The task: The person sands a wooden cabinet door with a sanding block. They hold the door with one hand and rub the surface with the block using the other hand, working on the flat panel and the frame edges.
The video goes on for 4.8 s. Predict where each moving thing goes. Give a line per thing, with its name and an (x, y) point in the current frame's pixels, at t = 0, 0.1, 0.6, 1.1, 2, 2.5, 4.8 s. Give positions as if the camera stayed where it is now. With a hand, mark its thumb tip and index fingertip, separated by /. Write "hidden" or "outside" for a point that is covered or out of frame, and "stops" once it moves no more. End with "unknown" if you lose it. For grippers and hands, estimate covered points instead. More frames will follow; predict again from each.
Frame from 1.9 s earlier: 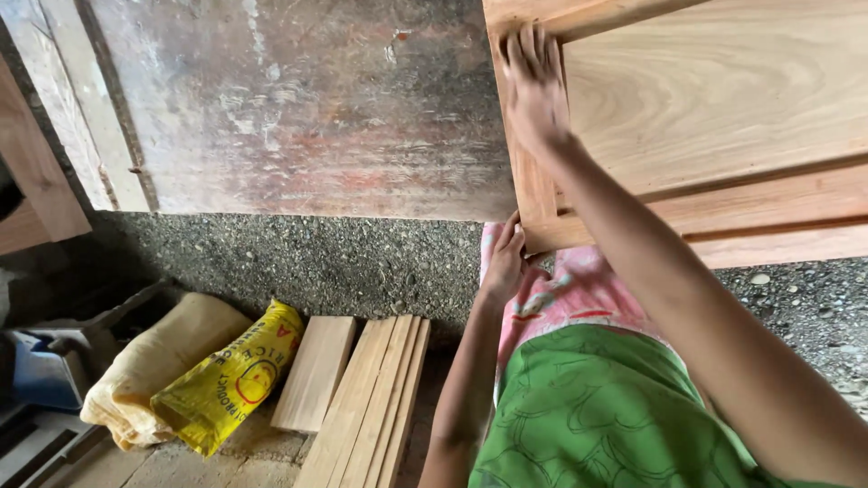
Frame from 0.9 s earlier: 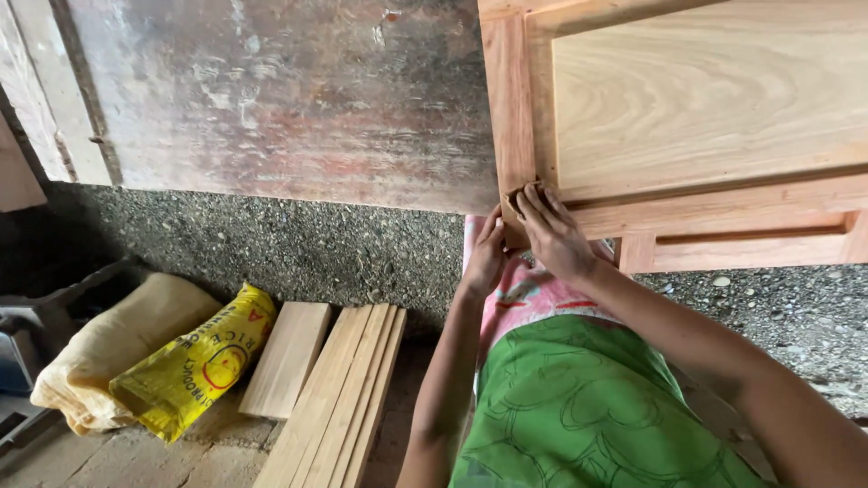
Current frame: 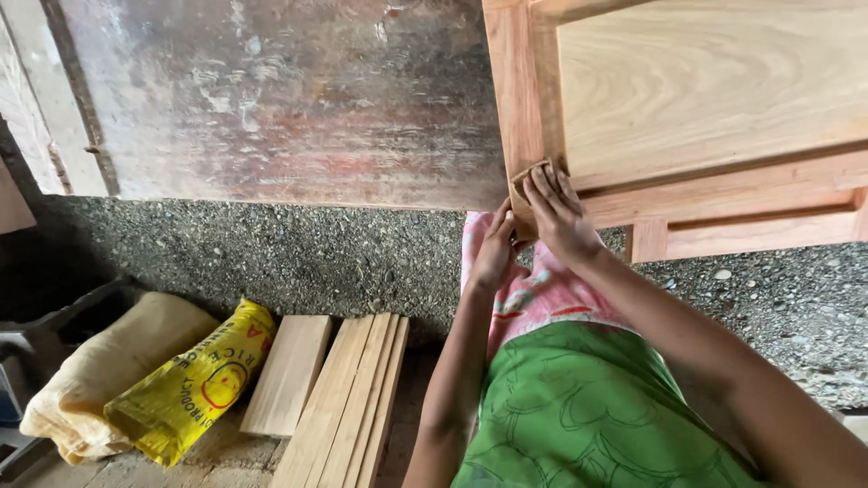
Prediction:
folded brown sandpaper block: (532, 192) (535, 156) (524, 140) (502, 64) (475, 100) (481, 35) hidden
left hand: (515, 216)/(518, 193) (515, 214)/(518, 191) (539, 246)/(505, 189) (529, 242)/(501, 190) (522, 241)/(500, 193) (520, 241)/(495, 190) (536, 237)/(508, 209)
right hand: (534, 193)/(524, 172) (534, 167)/(524, 145) (512, 148)/(505, 129) (491, 102)/(486, 73) (467, 116)/(463, 87) (493, 73)/(477, 36) (540, 44)/(552, 52)

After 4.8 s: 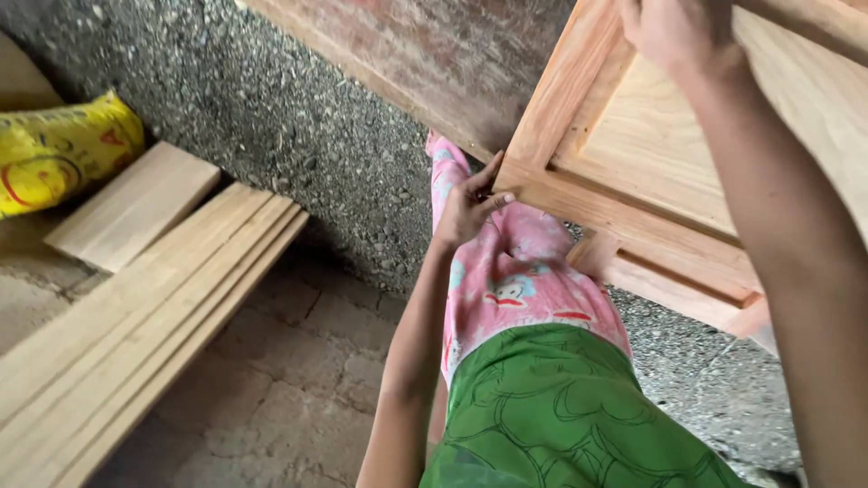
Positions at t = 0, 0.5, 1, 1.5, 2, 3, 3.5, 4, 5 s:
folded brown sandpaper block: hidden (551, 129) (536, 130) (543, 101) (554, 115) (571, 121) (652, 3) outside (581, 36)
left hand: (516, 196)/(504, 152) (515, 201)/(506, 163) (515, 198)/(502, 160) (523, 194)/(507, 159) (524, 197)/(503, 163) (518, 196)/(502, 165) (514, 199)/(502, 167) (517, 196)/(513, 162) (496, 190)/(503, 166)
right hand: outside/(641, 14) (541, 164)/(535, 137) (537, 151)/(535, 135) (547, 123)/(534, 114) (531, 154)/(529, 141) (559, 161)/(553, 153) (617, 10)/(621, 22) outside (548, 87)/(555, 75)

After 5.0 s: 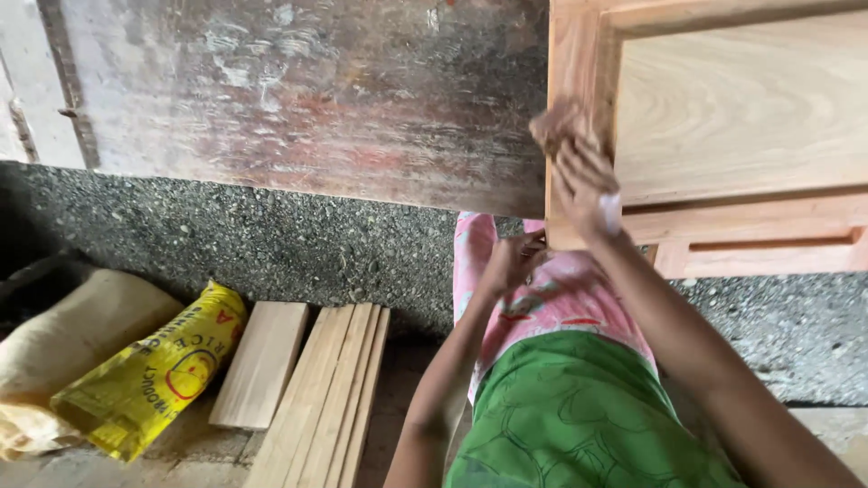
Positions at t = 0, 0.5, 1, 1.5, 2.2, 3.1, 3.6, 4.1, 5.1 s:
folded brown sandpaper block: (560, 127) (645, 78) (583, 188) (584, 156) (619, 20) (590, 41) (586, 47) (565, 223) (604, 194)
left hand: (549, 259)/(544, 236) (541, 187)/(536, 186) (573, 250)/(560, 230) (563, 253)/(556, 223) (561, 252)/(551, 215) (558, 253)/(551, 216) (556, 252)/(545, 217) (564, 254)/(551, 250) (562, 253)/(553, 221)
right hand: (553, 172)/(554, 162) (631, 72)/(625, 80) (567, 197)/(577, 170) (576, 166)/(578, 150) (619, 30)/(603, 20) (603, 63)/(587, 21) (599, 69)/(583, 37) (575, 229)/(579, 202) (619, 217)/(594, 204)

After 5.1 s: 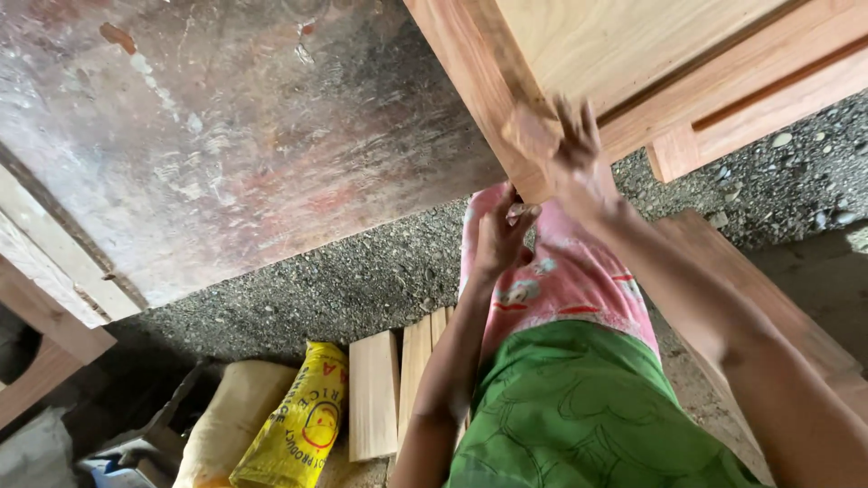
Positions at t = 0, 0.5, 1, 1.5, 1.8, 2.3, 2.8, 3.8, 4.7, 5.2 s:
folded brown sandpaper block: (537, 133) (516, 146) (538, 164) (517, 151) (535, 153) outside (534, 173) (518, 155) (510, 155) outside
left hand: (538, 207)/(519, 177) (546, 208)/(522, 181) (547, 207)/(531, 190) (541, 207)/(530, 193) (538, 207)/(521, 175) (532, 207)/(514, 175) (547, 204)/(527, 179) (547, 206)/(537, 196) (539, 206)/(526, 196) (534, 211)/(510, 172)
right hand: (564, 149)/(534, 148) (541, 142)/(516, 120) (552, 165)/(526, 139) (546, 146)/(518, 123) (564, 153)/(513, 131) (484, 21)/outside (542, 180)/(523, 150) (549, 154)/(518, 133) (538, 149)/(518, 126) (456, 8)/outside

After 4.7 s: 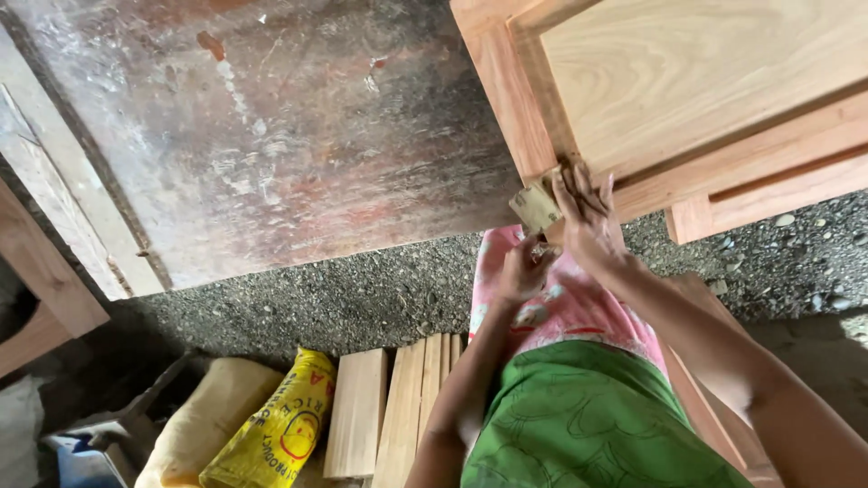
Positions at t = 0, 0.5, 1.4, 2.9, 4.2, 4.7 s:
folded brown sandpaper block: (542, 202) (486, 54) (528, 172) (519, 236) (552, 218) (519, 111)
left hand: (562, 251)/(550, 240) (556, 255)/(538, 217) (557, 256)/(551, 234) (552, 259)/(556, 246) (562, 254)/(553, 226) (557, 250)/(548, 220)
right hand: (568, 201)/(555, 179) (517, 74)/(489, 36) (551, 168)/(533, 145) (544, 234)/(523, 210) (542, 214)/(534, 198) (519, 133)/(495, 102)

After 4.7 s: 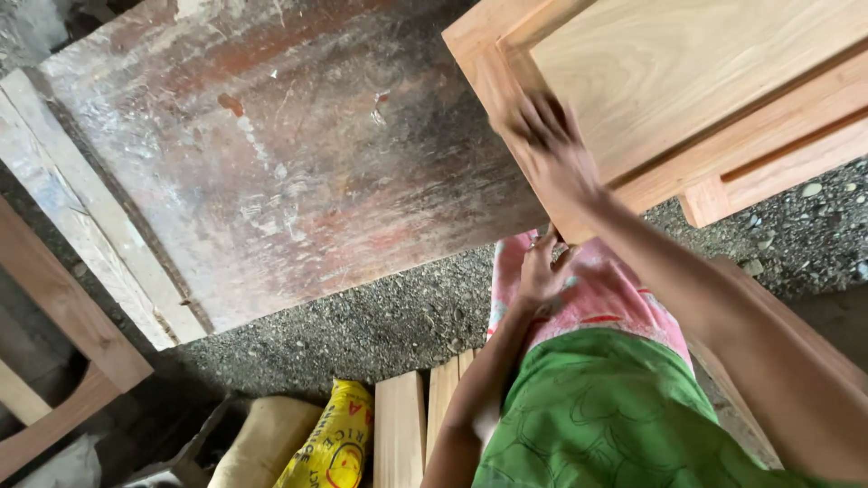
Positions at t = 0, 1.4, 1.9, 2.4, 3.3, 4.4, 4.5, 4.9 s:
folded brown sandpaper block: (522, 119) (572, 196) (498, 55) (580, 183) (650, 241) (538, 130) (541, 126) (536, 60)
left hand: (578, 246)/(565, 218) (577, 249)/(565, 220) (576, 245)/(567, 221) (590, 251)/(573, 222) (636, 242)/(625, 232) (531, 141)/(529, 143) (540, 142)/(529, 136) (490, 78)/(484, 68)
right hand: (524, 139)/(498, 114) (554, 210)/(543, 185) (496, 83)/(498, 46) (565, 197)/(563, 168) (684, 215)/(690, 239) (538, 132)/(549, 132) (537, 130)/(540, 130) (527, 58)/(539, 58)

